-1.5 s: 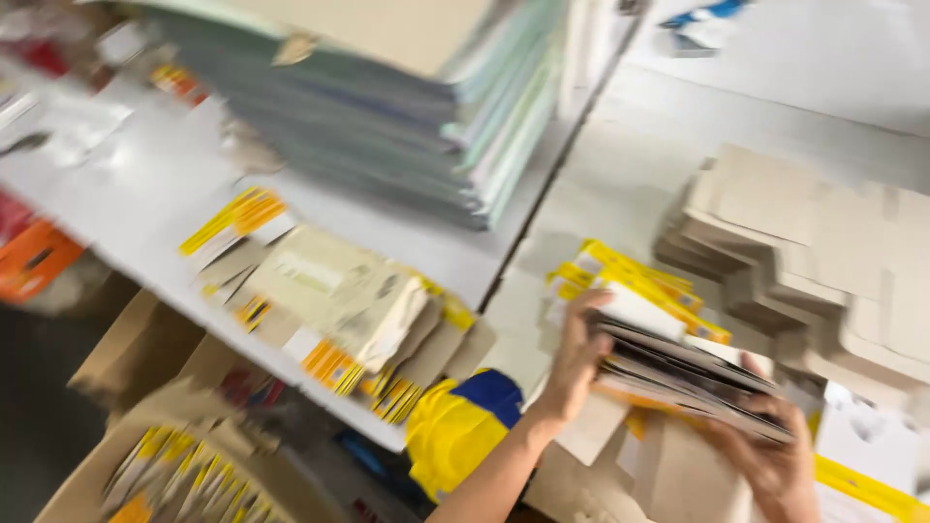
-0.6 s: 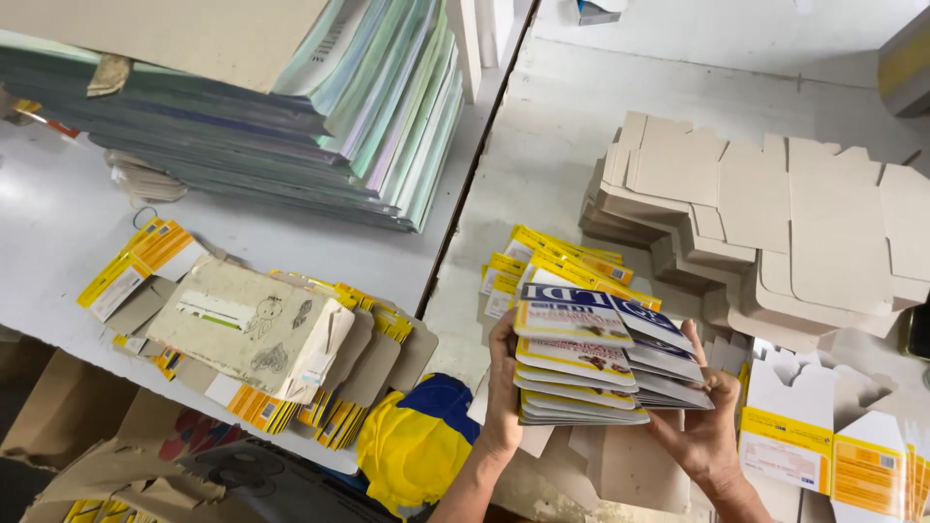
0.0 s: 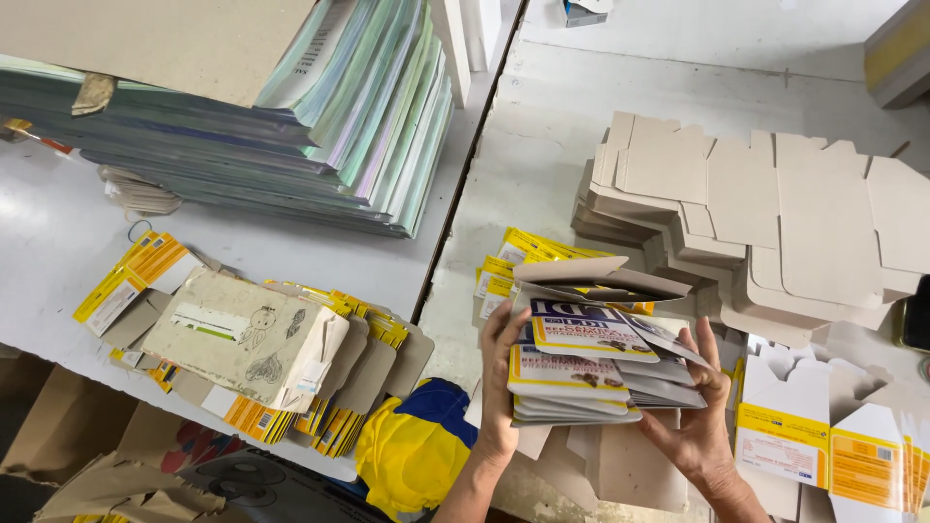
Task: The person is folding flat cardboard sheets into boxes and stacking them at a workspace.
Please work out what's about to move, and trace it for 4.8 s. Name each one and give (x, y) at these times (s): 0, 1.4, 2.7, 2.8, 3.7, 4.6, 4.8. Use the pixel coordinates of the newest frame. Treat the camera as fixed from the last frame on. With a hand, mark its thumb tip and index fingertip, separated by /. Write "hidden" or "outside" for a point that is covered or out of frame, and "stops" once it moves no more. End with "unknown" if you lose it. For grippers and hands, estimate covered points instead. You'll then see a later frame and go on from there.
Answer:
left hand: (496, 361)/(524, 310) (526, 403)/(494, 308) (571, 395)/(514, 315) (572, 400)/(517, 320) (568, 400)/(520, 323) (573, 402)/(519, 318) (570, 391)/(509, 320)
right hand: (633, 414)/(683, 369) (622, 405)/(667, 376) (625, 406)/(694, 351) (626, 412)/(685, 356) (622, 416)/(697, 360) (631, 435)/(688, 362) (636, 413)/(701, 357)

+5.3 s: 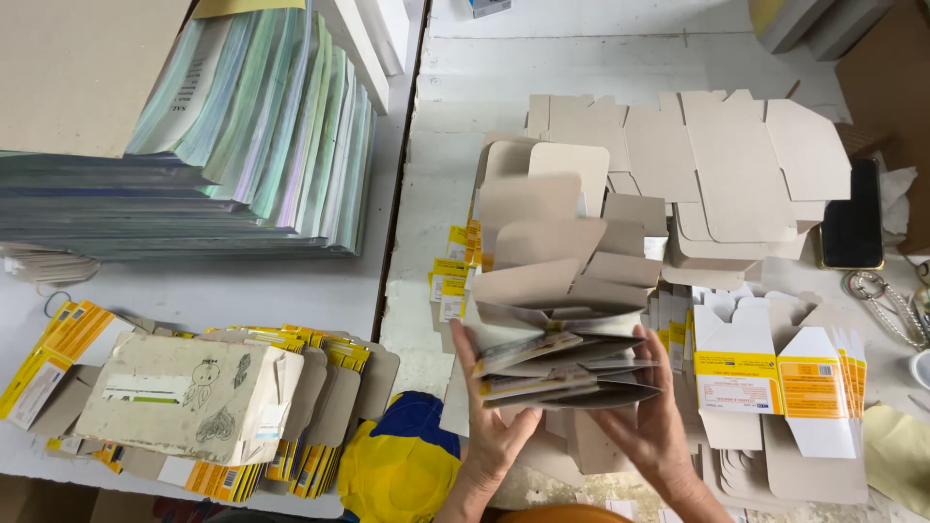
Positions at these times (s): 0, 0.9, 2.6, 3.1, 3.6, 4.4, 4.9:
bunch of flat yellow printed cartons: (562, 331) (562, 235) hidden outside outside outside outside
left hand: (543, 403)/(458, 332) (527, 227)/(500, 178) outside/(327, 519) unknown
right hand: (609, 396)/(624, 342) (582, 283)/(650, 247) unknown

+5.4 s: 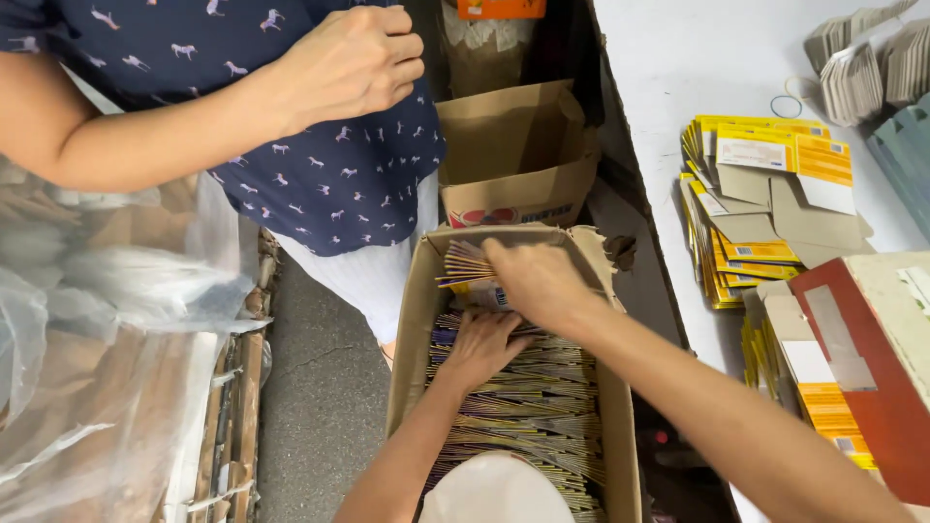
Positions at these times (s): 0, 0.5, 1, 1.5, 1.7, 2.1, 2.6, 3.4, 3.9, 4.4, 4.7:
bunch of flat yellow printed cartons: (477, 273) (490, 290) (504, 309) (504, 309) (504, 309) (504, 309) (504, 309) hidden hidden hidden hidden
bunch of flat yellow printed cartons: (777, 171) (777, 171) (777, 171) (688, 200) (684, 206) (670, 207) (647, 184) outside outside outside outside
left hand: (527, 341)/(517, 323) (497, 340)/(494, 308) (583, 231)/(602, 223) (640, 193)/(584, 196) (648, 197)/(583, 194) (618, 201)/(585, 192) (610, 175)/(604, 167) outside outside outside outside
right hand: (508, 277)/(499, 254) (536, 290)/(525, 255) (814, 372)/(824, 324) outside/(929, 500) outside/(888, 510) outside/(816, 493) outside/(828, 512) unknown

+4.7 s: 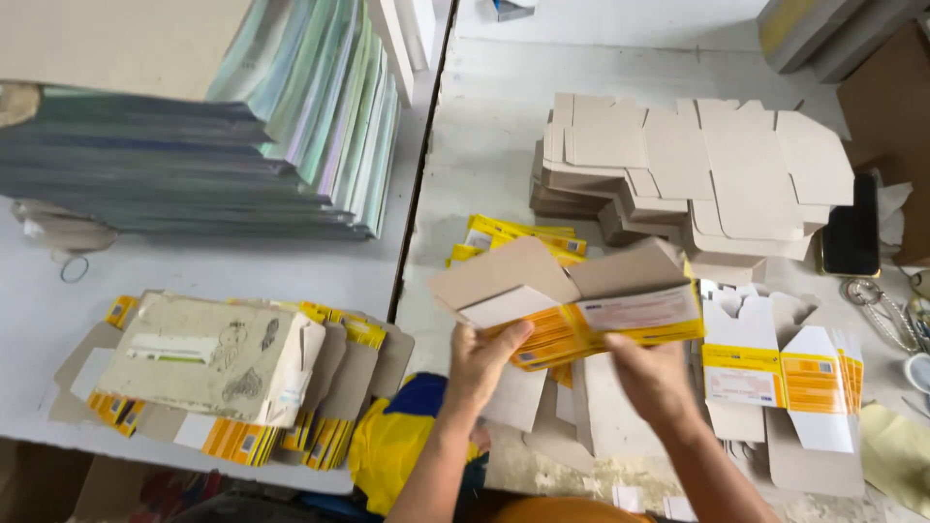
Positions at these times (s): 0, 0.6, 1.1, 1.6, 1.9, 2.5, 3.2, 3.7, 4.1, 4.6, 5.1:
bunch of flat yellow printed cartons: (578, 308) (569, 315) (579, 299) (573, 312) (576, 313) (578, 317) (581, 330) (581, 321) (585, 314) (592, 302) (593, 280)
left hand: (526, 332)/(520, 307) (539, 351)/(495, 276) (548, 355)/(504, 294) (538, 363)/(491, 312) (542, 351)/(506, 294) (548, 355)/(507, 309) (534, 365)/(507, 328) (536, 373)/(494, 331) (540, 367)/(503, 328) (543, 362)/(500, 318) (573, 379)/(505, 312)
right hand: (617, 332)/(634, 288) (595, 364)/(631, 275) (603, 360)/(644, 292) (606, 377)/(648, 308) (604, 375)/(641, 298) (607, 382)/(642, 314) (617, 383)/(649, 332) (623, 381)/(646, 339) (618, 392)/(648, 343) (618, 389)/(655, 336) (604, 392)/(662, 314)

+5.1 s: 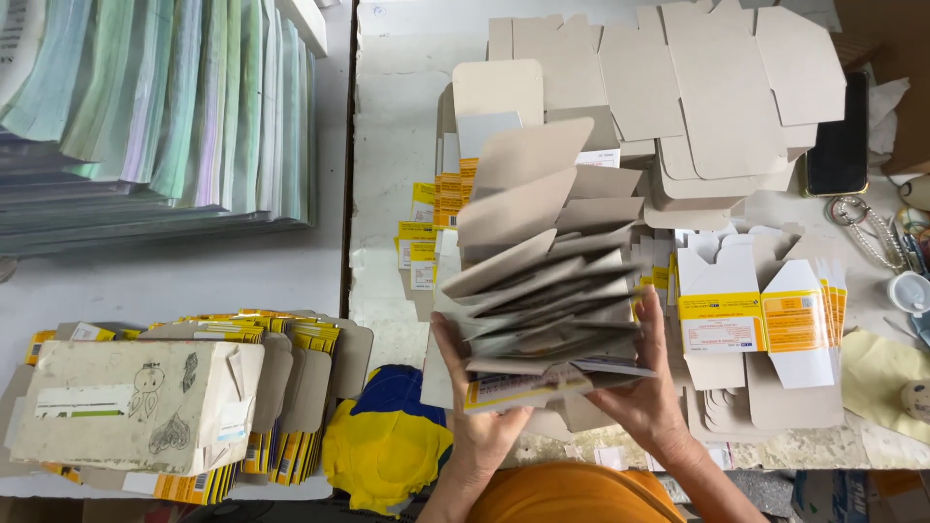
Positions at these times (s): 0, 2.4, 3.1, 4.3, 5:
bunch of flat yellow printed cartons: (546, 291) outside outside outside outside
bunch of flat yellow printed cartons: (17, 404) (17, 404) (17, 404) (17, 404) (104, 391)
left hand: (541, 391)/(453, 324) outside outside outside (73, 432)/(77, 436)

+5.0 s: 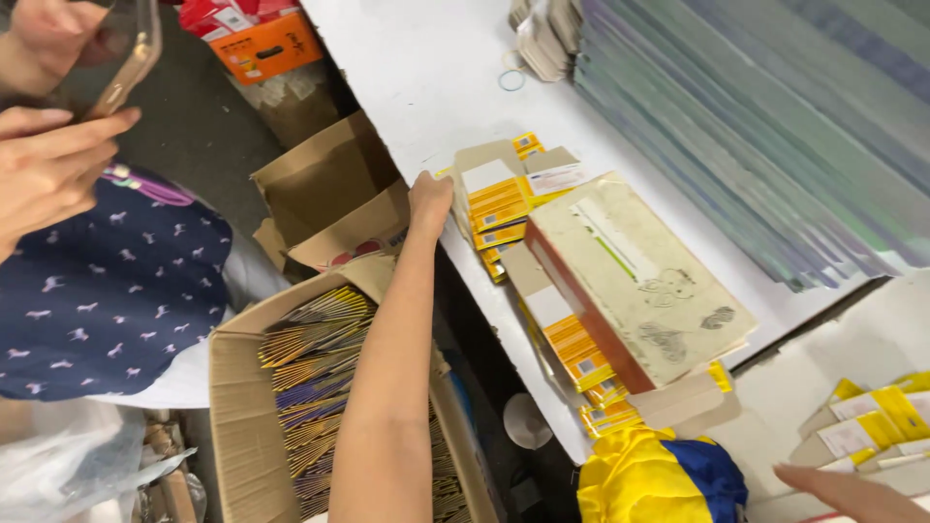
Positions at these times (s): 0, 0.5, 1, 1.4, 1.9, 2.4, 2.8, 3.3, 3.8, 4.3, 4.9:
bunch of flat yellow printed cartons: (501, 186) (501, 199) (539, 106) outside outside outside outside outside outside outside outside
left hand: (449, 180)/(437, 180) (486, 185)/(459, 178) (446, 94)/(374, 51) outside outside outside/(895, 495) outside/(914, 498) outside/(922, 503) outside/(912, 486) outside/(927, 494) outside

